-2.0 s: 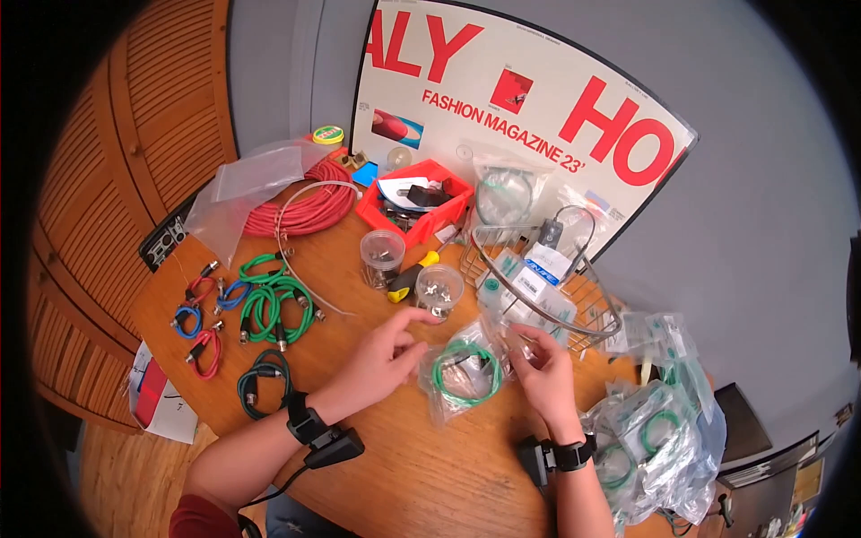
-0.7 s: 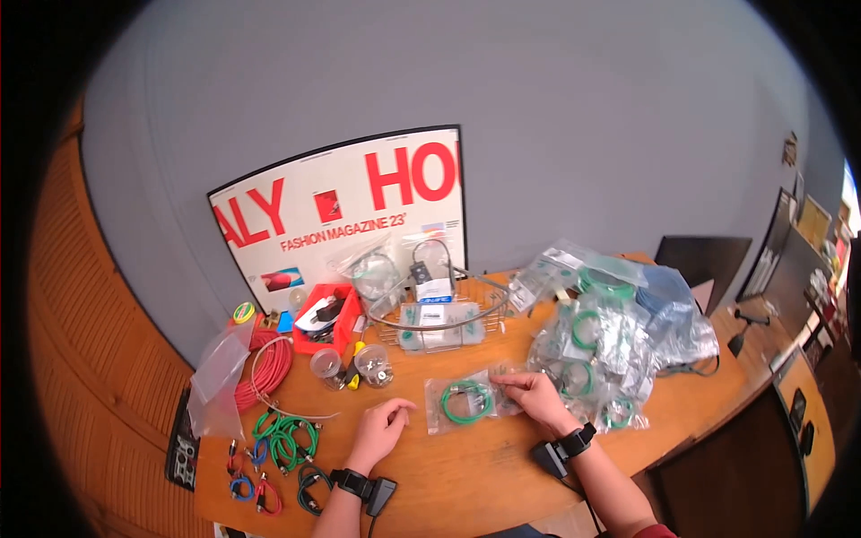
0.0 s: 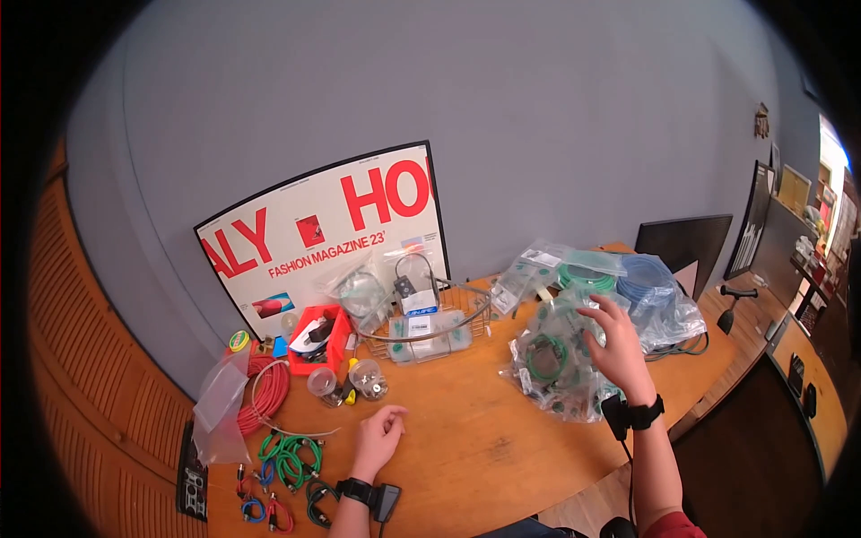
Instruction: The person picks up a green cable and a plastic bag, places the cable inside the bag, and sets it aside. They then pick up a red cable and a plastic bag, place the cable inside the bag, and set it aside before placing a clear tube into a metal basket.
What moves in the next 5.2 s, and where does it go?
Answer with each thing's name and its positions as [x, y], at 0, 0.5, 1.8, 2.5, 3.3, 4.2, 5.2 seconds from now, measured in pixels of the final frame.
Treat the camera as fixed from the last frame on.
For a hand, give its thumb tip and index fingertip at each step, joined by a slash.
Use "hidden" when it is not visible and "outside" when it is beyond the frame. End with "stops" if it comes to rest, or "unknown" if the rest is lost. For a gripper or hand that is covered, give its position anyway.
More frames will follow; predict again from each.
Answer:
dark green coiled cable: [321, 503] [321, 503] [321, 503] [321, 503] [321, 503] [403, 469] [488, 401]
left hand: [399, 418]/[405, 414] [394, 418]/[398, 411] [391, 414]/[378, 434] [393, 412]/[383, 431] [391, 416]/[380, 427] [430, 474]/[401, 435] [488, 415]/[485, 370]
right hand: [593, 332]/[588, 311] [545, 295]/[529, 283] [519, 223]/[546, 251] [533, 221]/[563, 257] [535, 221]/[565, 259] [544, 220]/[558, 249] [543, 223]/[546, 240]

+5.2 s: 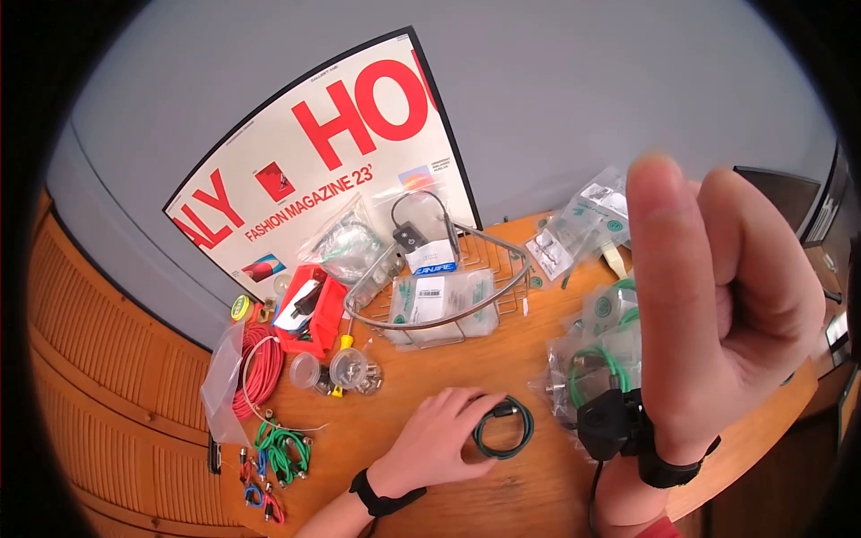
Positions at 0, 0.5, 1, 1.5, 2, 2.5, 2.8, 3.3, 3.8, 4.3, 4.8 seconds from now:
dark green coiled cable: [502, 428] [492, 426] [372, 393] [304, 386] [302, 368] [304, 363] [292, 368] [262, 358] [269, 365] [261, 364] [254, 364]
left hand: [492, 459]/[498, 395] [494, 458]/[505, 397] [392, 452]/[365, 342] [267, 466]/[281, 320] [320, 425]/[286, 314] [333, 416]/[287, 309] [324, 430]/[279, 313] [271, 414]/[258, 307] [282, 428]/[255, 312] [260, 414]/[242, 310] [239, 406]/[243, 310]
right hand: [650, 218]/[644, 264] [559, 194]/[649, 300] [378, 337]/[397, 311] [366, 392]/[343, 346] [351, 343]/[338, 333] [312, 376]/[307, 352] [297, 388]/[289, 364] [290, 386]/[257, 359] [294, 390]/[270, 339] [295, 399]/[268, 360] [292, 411]/[260, 380]

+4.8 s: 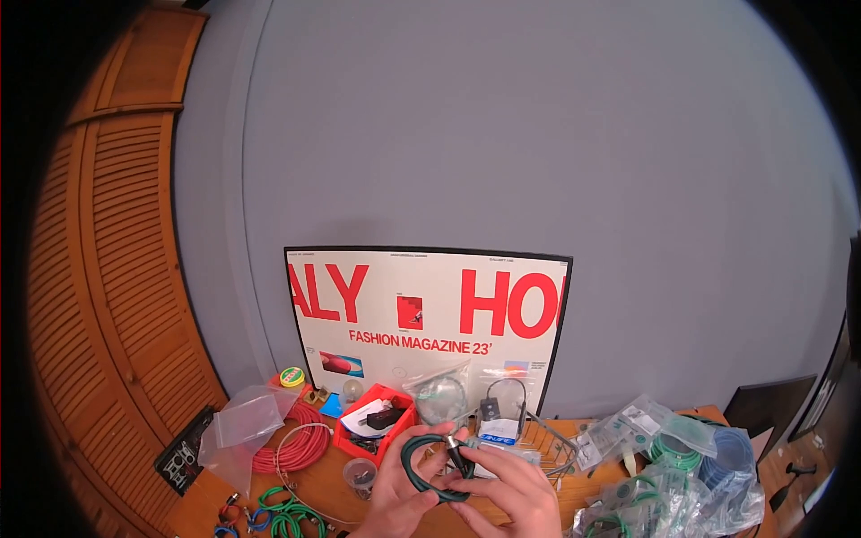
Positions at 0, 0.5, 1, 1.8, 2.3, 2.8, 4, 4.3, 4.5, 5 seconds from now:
dark green coiled cable: [437, 467] [478, 496] [483, 515] [572, 474] [585, 471] [576, 472] [531, 481] [529, 482] [534, 479] [537, 476]
clear plastic bag with white label: [499, 460] [499, 460] [499, 460] [499, 460] [503, 454] [485, 426] [479, 450] [469, 449] [467, 455] [475, 462]
left hand: [441, 494]/[429, 423] [452, 497]/[456, 449] [472, 496]/[473, 494] [486, 464]/[494, 444] [490, 438]/[486, 434] [441, 428]/[441, 426] [433, 439]/[441, 441] [459, 465]/[459, 445] [454, 460]/[456, 438] [451, 465]/[460, 447]
right hand: [467, 507]/[468, 481] [501, 496]/[485, 467] [501, 509]/[494, 490] [585, 469]/[580, 454] [597, 463]/[591, 449] [587, 463]/[580, 449] [539, 469]/[524, 449] [537, 471]/[522, 449] [544, 468]/[531, 446] [547, 464]/[535, 439]

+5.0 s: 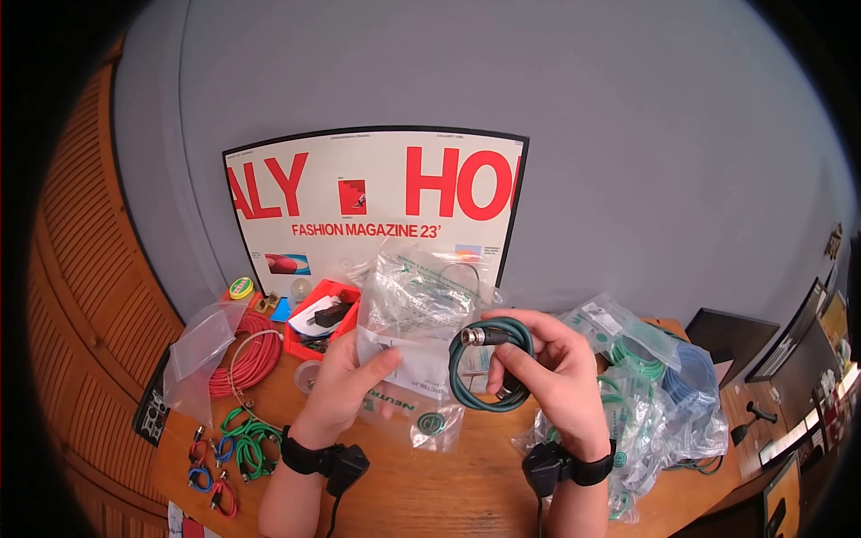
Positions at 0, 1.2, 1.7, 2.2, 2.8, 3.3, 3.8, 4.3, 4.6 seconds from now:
dark green coiled cable: [490, 364] [465, 382] [467, 370] [455, 373] [437, 354] [439, 332] [415, 327] [409, 358] [391, 357]
clear plastic bag with white label: [417, 347] [415, 348] [415, 342] [407, 345] [415, 349] [425, 347] [406, 341] [407, 371] [398, 377]
left hand: [392, 352]/[403, 332] [405, 370]/[377, 280] [392, 348]/[400, 315] [379, 327]/[410, 314] [407, 347]/[418, 320] [431, 369]/[439, 339] [425, 366]/[424, 328] [395, 350]/[400, 324] [378, 335]/[389, 314]
right hand: [501, 349]/[486, 319] [477, 366]/[462, 329] [475, 354]/[470, 321] [453, 369]/[463, 334] [458, 370]/[456, 325] [469, 347]/[479, 311] [457, 355]/[462, 313] [447, 371]/[439, 341] [433, 378]/[425, 346]

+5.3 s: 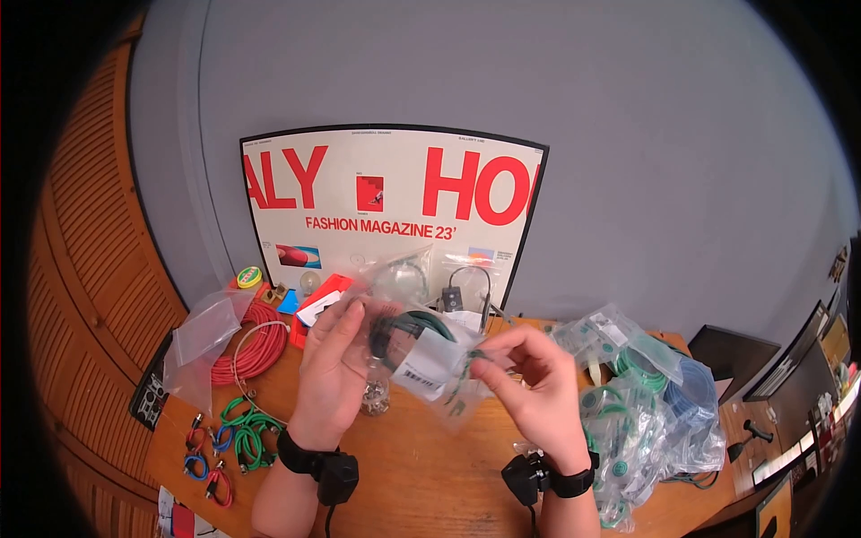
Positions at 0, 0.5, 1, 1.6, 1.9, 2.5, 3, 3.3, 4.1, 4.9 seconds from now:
dark green coiled cable: [413, 342] [433, 340] [481, 353] [495, 371] [482, 380] [452, 395] [432, 402] [426, 393] [417, 383] [441, 414]
clear plastic bag with white label: [425, 354] [439, 344] [475, 351] [479, 359] [471, 362] [450, 375] [449, 404] [436, 405] [423, 396] [450, 388]
left hand: [352, 306]/[371, 289] [359, 310]/[368, 298] [424, 362]/[428, 350] [458, 400]/[472, 376] [445, 398]/[464, 387] [438, 399]/[434, 401] [435, 406]/[422, 415] [428, 407]/[415, 420] [415, 390]/[391, 371] [427, 416]/[435, 391]
right hand: [474, 369]/[479, 350] [508, 342]/[505, 319] [538, 329]/[532, 315] [536, 339]/[529, 330] [523, 345]/[517, 336] [500, 389]/[482, 369] [463, 408]/[457, 389] [450, 402]/[449, 385] [461, 449]/[452, 390] [484, 371]/[486, 369]

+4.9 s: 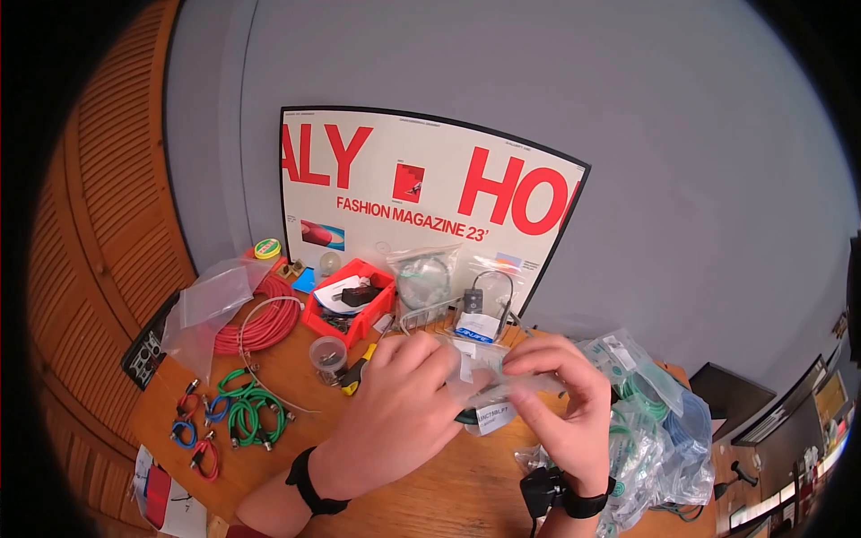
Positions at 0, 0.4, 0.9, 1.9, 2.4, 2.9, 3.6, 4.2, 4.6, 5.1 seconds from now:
dark green coiled cable: [471, 413] [494, 423] [508, 399] [531, 527] [594, 523] hidden hidden hidden hidden hidden
clear plastic bag with white label: [487, 387] [506, 387] [488, 384] [510, 524] [590, 511] [604, 520] stops
clear plastic bag with white label: hidden hidden hidden [467, 364] [467, 364] [467, 364] [467, 364] [467, 364] [467, 364] [479, 351]
left hand: [453, 414]/[467, 389] [485, 409]/[486, 384] [487, 376]/[459, 294] [520, 500]/[523, 502] [456, 475]/[466, 461] [425, 464]/[434, 463] [391, 431]/[397, 425] [452, 393]/[457, 383] [462, 345]/[463, 334] [477, 316]/[469, 309]
right hand: [523, 374]/[525, 372] [551, 350]/[556, 354] [530, 365]/[542, 352] outside/[555, 502] [619, 521]/[606, 510] [573, 510]/[562, 497] [418, 405]/[405, 394] [606, 332]/[599, 320] [606, 328]/[601, 315] [588, 336]/[589, 319]

